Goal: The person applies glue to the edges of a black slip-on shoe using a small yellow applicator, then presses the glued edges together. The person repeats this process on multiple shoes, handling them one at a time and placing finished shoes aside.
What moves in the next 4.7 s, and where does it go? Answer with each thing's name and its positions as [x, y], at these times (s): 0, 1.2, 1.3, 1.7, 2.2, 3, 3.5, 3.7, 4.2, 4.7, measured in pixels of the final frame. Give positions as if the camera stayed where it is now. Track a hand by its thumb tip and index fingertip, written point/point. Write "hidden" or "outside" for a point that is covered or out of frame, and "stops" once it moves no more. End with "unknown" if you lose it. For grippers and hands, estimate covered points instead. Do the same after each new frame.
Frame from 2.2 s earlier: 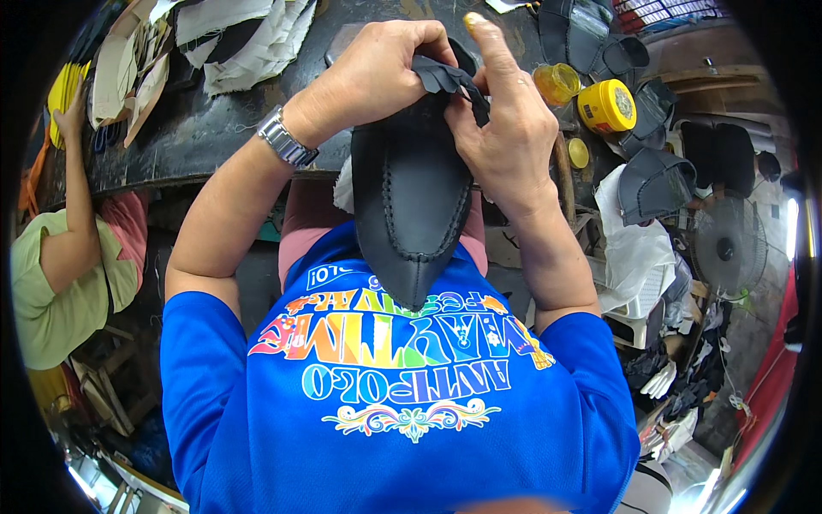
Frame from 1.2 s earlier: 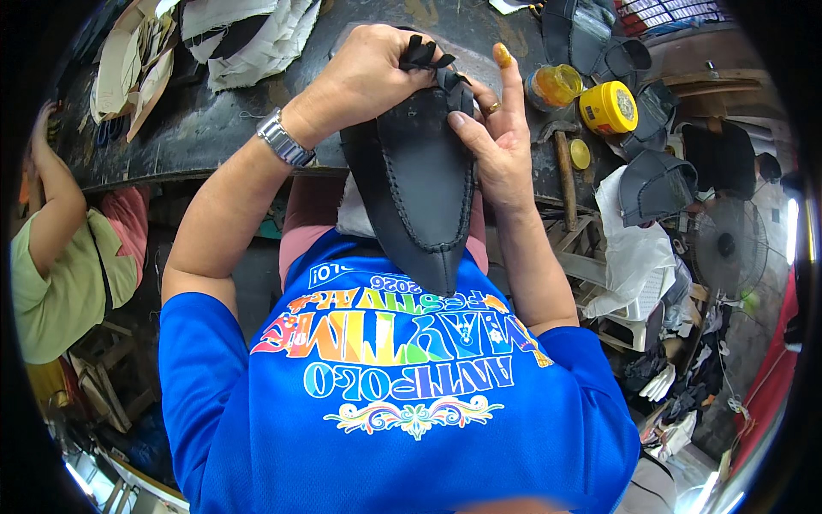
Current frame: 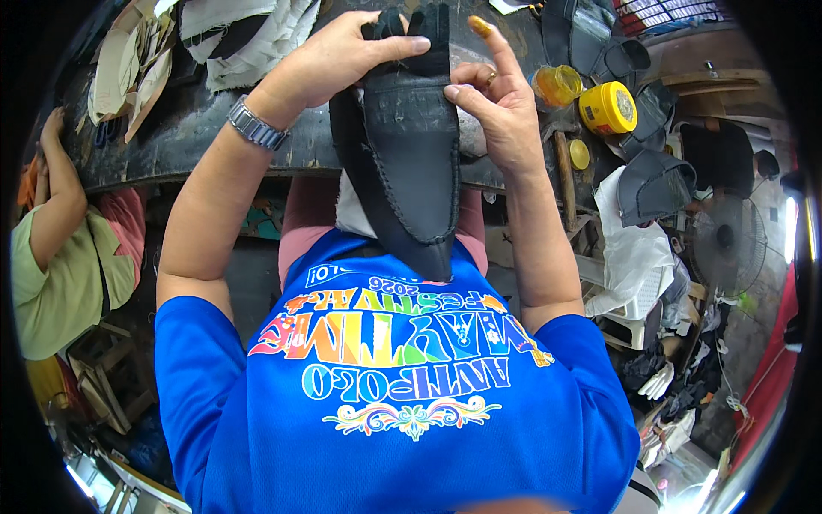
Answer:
left hand: [423, 54]/[418, 55] [405, 97]/[405, 72] [403, 94]/[400, 84] [381, 64]/[375, 65] [376, 46]/[386, 49] [361, 69]/[378, 51] [366, 70]/[374, 40] [366, 70]/[375, 37] [361, 68]/[369, 43] [385, 101]/[380, 90]
right hand: [451, 91]/[474, 29] [409, 49]/outside [409, 51]/outside [406, 98]/outside [402, 85]/outside [418, 60]/outside [421, 83]/outside [424, 76]/outside [441, 51]/outside [539, 86]/[535, 30]

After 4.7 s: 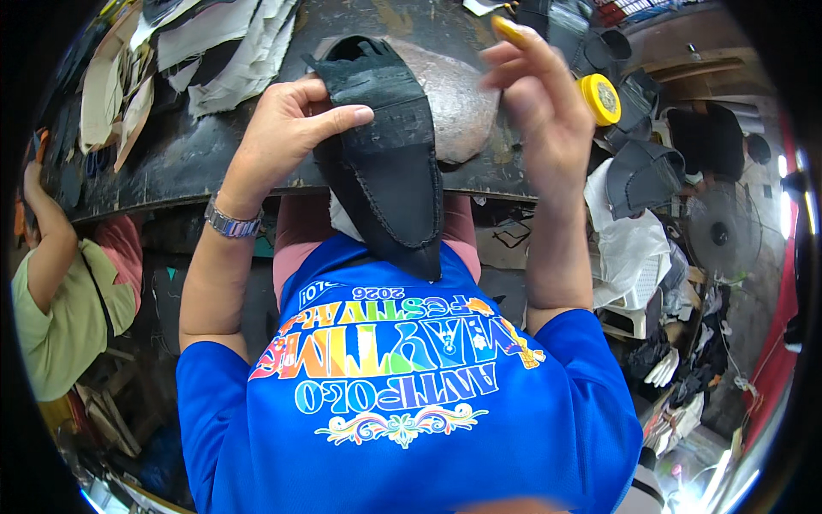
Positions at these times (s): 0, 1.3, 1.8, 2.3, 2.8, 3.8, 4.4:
black fringed slip-on shoe upper: [383, 154] [426, 117] [416, 117] stops
left hand: [362, 117]/[357, 105] [390, 47]/[420, 58] [394, 48]/[421, 59] [390, 43]/[420, 56] [392, 42]/[419, 56] [388, 38]/[417, 53] [381, 40]/[419, 53]
right hand: [512, 89]/[505, 32] [479, 98]/[454, 71] [425, 118]/[425, 78] [441, 133]/[440, 82] [407, 163]/[406, 98] [418, 163]/[410, 111] [443, 140]/[444, 98]

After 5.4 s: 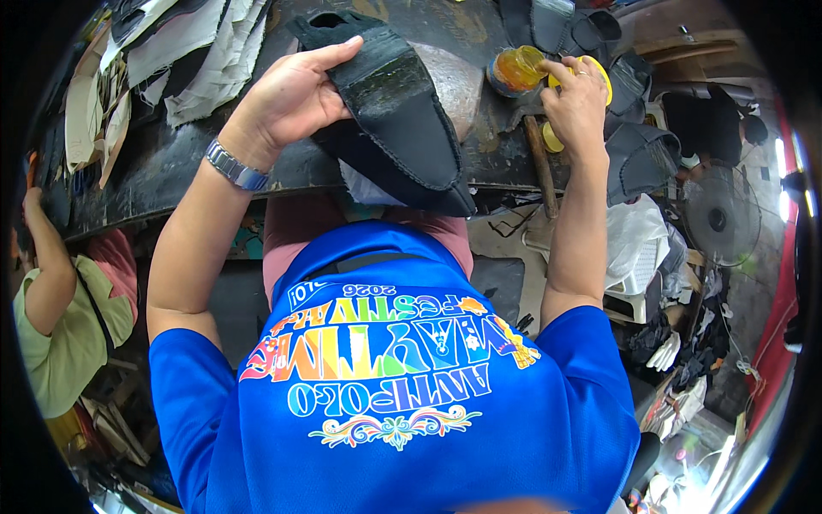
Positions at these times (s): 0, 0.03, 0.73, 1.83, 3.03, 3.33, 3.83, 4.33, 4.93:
black fringed slip-on shoe upper: [392, 113] [392, 113] [388, 114] [389, 109] [392, 109] [385, 102] [395, 108] [373, 103] [371, 106]
left hand: [348, 36]/[384, 47] [348, 37]/[384, 47] [351, 37]/[390, 47] [358, 35]/[392, 45] [347, 32]/[381, 39] [329, 23]/[373, 25] [334, 23]/[380, 25] stops
right hand: [551, 85]/[547, 66] [549, 84]/[544, 65] [424, 106]/[419, 68] [399, 123]/[409, 67] [545, 51]/[535, 53] [524, 41]/[527, 48] [469, 79]/[470, 50] [359, 127]/[368, 73] [373, 93]/[390, 42]

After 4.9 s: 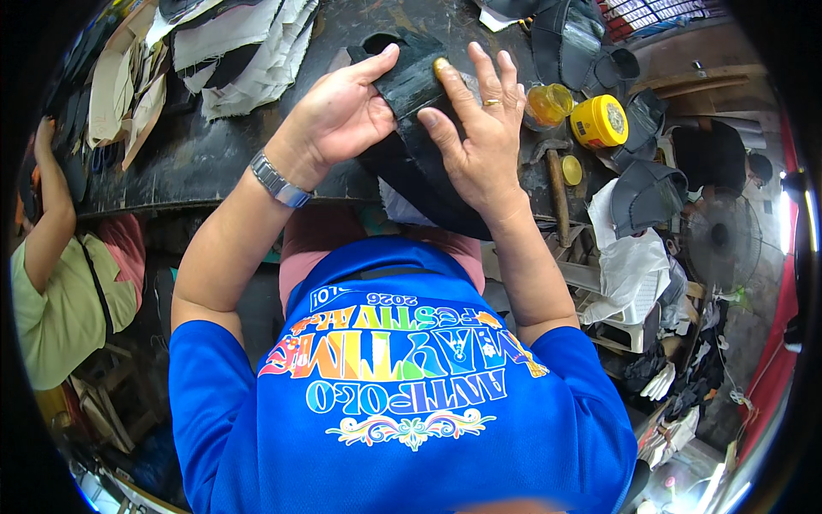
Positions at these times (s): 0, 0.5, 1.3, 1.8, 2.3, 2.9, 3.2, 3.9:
black fringed slip-on shoe upper: [414, 128] [409, 130] [410, 129] [423, 135] [416, 137] [431, 138] stops
left hand: [382, 44]/[430, 54] [374, 40]/[424, 46] [373, 41]/[417, 51] [371, 37]/[431, 58] [363, 40]/[423, 55] [368, 40]/[426, 52] [376, 42]/[431, 52] [378, 45]/[434, 51]
right hand: [418, 117]/[437, 69] [395, 140]/[398, 93] [387, 135]/[384, 95] [412, 156]/[411, 117] [399, 122]/[400, 83] [565, 64]/[555, 63] [548, 83]/[555, 91] [504, 92]/[490, 68]

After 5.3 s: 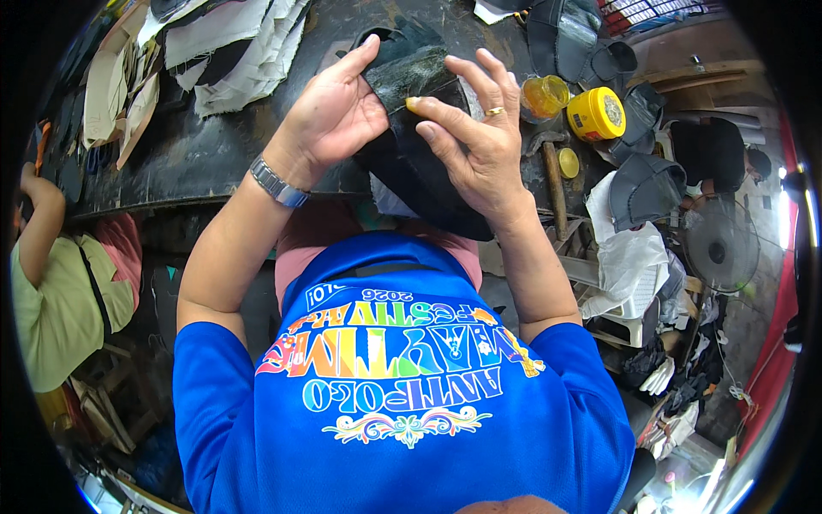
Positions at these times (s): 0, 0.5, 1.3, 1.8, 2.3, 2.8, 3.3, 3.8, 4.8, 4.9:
black fringed slip-on shoe upper: hidden [426, 131] [398, 138] [398, 87] outside outside stops
right hand: [418, 132]/[411, 95] [465, 103]/[484, 69] [468, 206]/[512, 153] [481, 119]/[509, 83] [471, 11]/[503, 3] outside outside outside outside outside

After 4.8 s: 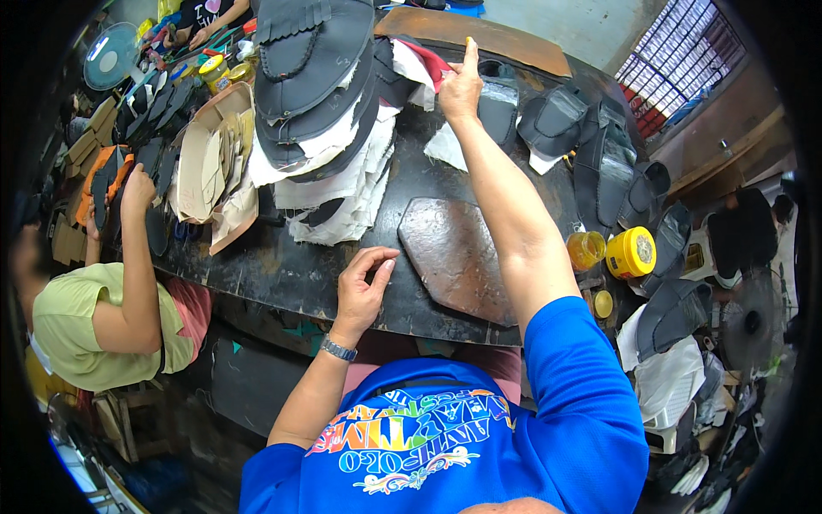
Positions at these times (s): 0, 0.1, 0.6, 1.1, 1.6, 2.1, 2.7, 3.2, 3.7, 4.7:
black shoe upper with red and white lining: [410, 71] [409, 72] [402, 79] [411, 77] [391, 62] [391, 68] stops
round gold jar lid: [602, 303] [602, 303] [602, 303] [602, 303] [602, 303] [602, 303] [602, 303] [599, 302] [593, 251] [589, 244]
left hand: [390, 262]/[393, 253] [391, 262]/[394, 253] [388, 261]/[392, 252] [421, 200]/[429, 190] [394, 112]/[390, 85] [414, 70]/[404, 58] [537, 259]/[548, 220] [575, 275]/[576, 228] stops
right hand: [453, 73]/[473, 38] [450, 74]/[468, 39] [412, 101]/[437, 56] [456, 259]/[492, 210] [466, 298]/[497, 254] [467, 302]/[492, 254] [555, 315]/[585, 291] [590, 309]/[617, 280] [583, 259]/[619, 225] [577, 222]/[601, 194]

